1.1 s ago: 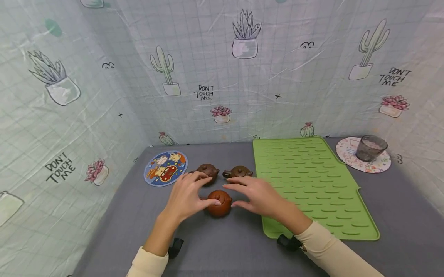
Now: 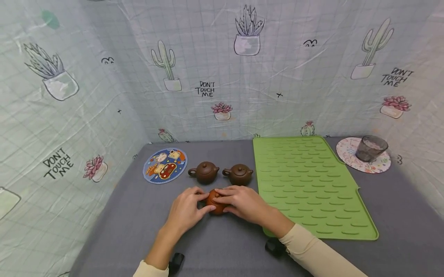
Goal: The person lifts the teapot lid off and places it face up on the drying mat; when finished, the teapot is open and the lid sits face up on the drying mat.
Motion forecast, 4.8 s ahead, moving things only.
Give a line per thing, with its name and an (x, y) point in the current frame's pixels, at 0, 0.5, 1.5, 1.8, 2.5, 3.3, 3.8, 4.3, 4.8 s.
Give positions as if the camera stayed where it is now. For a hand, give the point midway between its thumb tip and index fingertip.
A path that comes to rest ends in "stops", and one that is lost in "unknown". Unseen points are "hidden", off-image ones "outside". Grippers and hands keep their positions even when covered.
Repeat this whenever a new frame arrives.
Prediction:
orange-red clay teapot lid: (218, 197) (218, 196) (219, 191) (220, 189) (221, 188) (235, 179) (251, 176) (266, 177) (269, 188)
right hand: (218, 206) (217, 206) (220, 195) (221, 192) (223, 193) (236, 188) (253, 184) (268, 186) (270, 195)

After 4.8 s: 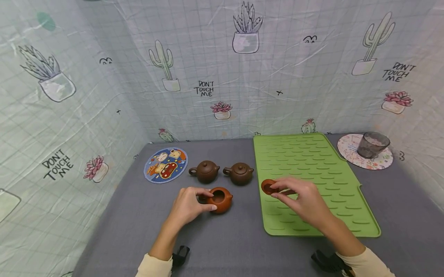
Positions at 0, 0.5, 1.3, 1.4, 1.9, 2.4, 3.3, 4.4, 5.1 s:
orange-red clay teapot lid: (269, 187) (270, 197) (273, 210) stops
left hand: (214, 202) (213, 202) (213, 202) (213, 202) (213, 202) (213, 202) (213, 203) (228, 177) (233, 172)
right hand: (271, 194) (271, 203) (273, 215) (274, 214) (273, 210) (273, 210) (274, 212) (250, 178) (240, 177)

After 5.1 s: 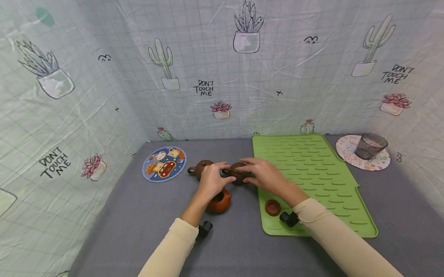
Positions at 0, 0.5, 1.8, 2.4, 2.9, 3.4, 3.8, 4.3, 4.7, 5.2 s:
dark brown clay teapot lid: (239, 168) (239, 167) (242, 165) (244, 159) (244, 157) (246, 156) (251, 158) (261, 160) (265, 167) (266, 176)
right hand: (239, 177) (238, 176) (243, 167) (245, 161) (245, 158) (246, 161) (251, 163) (261, 165) (265, 172) (266, 179)

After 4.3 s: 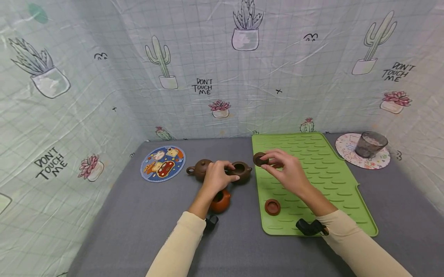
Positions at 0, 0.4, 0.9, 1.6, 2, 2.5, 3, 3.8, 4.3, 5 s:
dark brown clay teapot lid: (260, 159) (265, 167) (265, 175) (267, 182) stops
left hand: (236, 174) (236, 173) (236, 173) (235, 173) (236, 173) (236, 173) (236, 173) (236, 173) (237, 173) (224, 168)
right hand: (260, 164) (265, 171) (265, 179) (266, 185) (266, 185) (267, 185) (267, 185) (267, 185) (269, 181) (247, 166)

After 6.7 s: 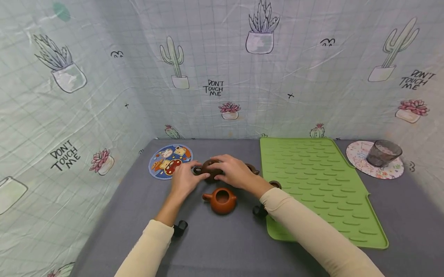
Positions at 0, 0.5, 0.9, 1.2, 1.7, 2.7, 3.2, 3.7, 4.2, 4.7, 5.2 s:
dark brown clay teapot lid: (210, 165) (210, 165) (210, 165) (210, 165) (210, 165) (209, 161) (212, 157) (215, 153) (223, 147) (240, 140) (261, 139)
right hand: (210, 174) (209, 174) (209, 172) (209, 172) (209, 172) (207, 166) (211, 159) (216, 151) (226, 148) (241, 144) (262, 143)

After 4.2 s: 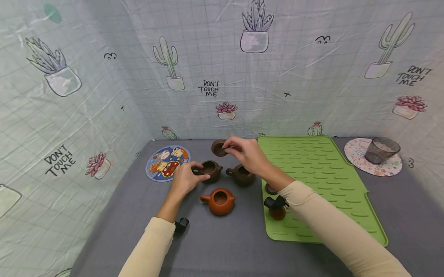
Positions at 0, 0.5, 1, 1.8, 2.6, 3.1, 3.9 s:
dark brown clay teapot lid: (220, 148) (237, 141) (258, 139) (270, 155) (271, 167) stops
right hand: (222, 149) (238, 145) (258, 143) (271, 157) (272, 168) stops

